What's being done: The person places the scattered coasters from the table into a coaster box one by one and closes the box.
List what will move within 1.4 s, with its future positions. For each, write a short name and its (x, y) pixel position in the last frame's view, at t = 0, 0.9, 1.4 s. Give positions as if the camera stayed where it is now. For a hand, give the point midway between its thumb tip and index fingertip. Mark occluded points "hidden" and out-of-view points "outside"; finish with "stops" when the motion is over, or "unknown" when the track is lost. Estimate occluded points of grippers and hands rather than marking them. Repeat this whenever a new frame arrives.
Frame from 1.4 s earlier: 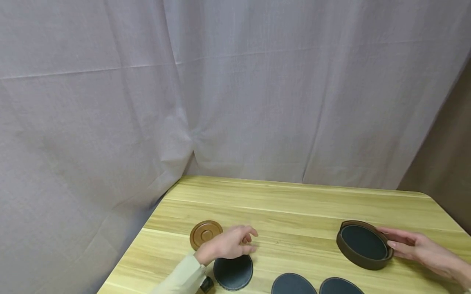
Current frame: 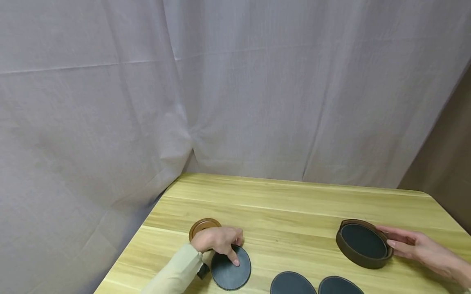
round black coaster: (231, 268) (244, 255) (262, 252)
left hand: (247, 254) (258, 237) (268, 232)

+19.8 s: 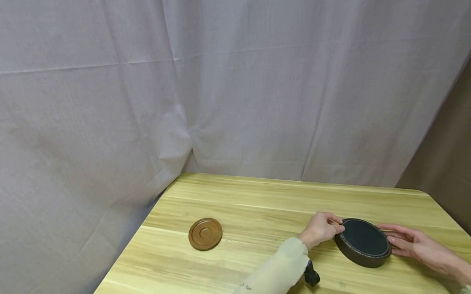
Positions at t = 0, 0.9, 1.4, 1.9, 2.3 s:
left hand: (350, 226) (335, 222) (315, 215) (288, 215) (266, 219)

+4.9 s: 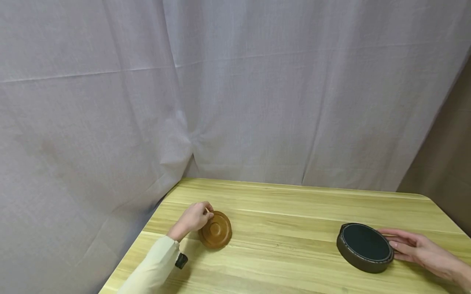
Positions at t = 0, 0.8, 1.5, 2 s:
round brown wooden lid: (215, 229) (244, 216) (270, 215) (288, 217)
left hand: (221, 213) (245, 203) (267, 203) (283, 204)

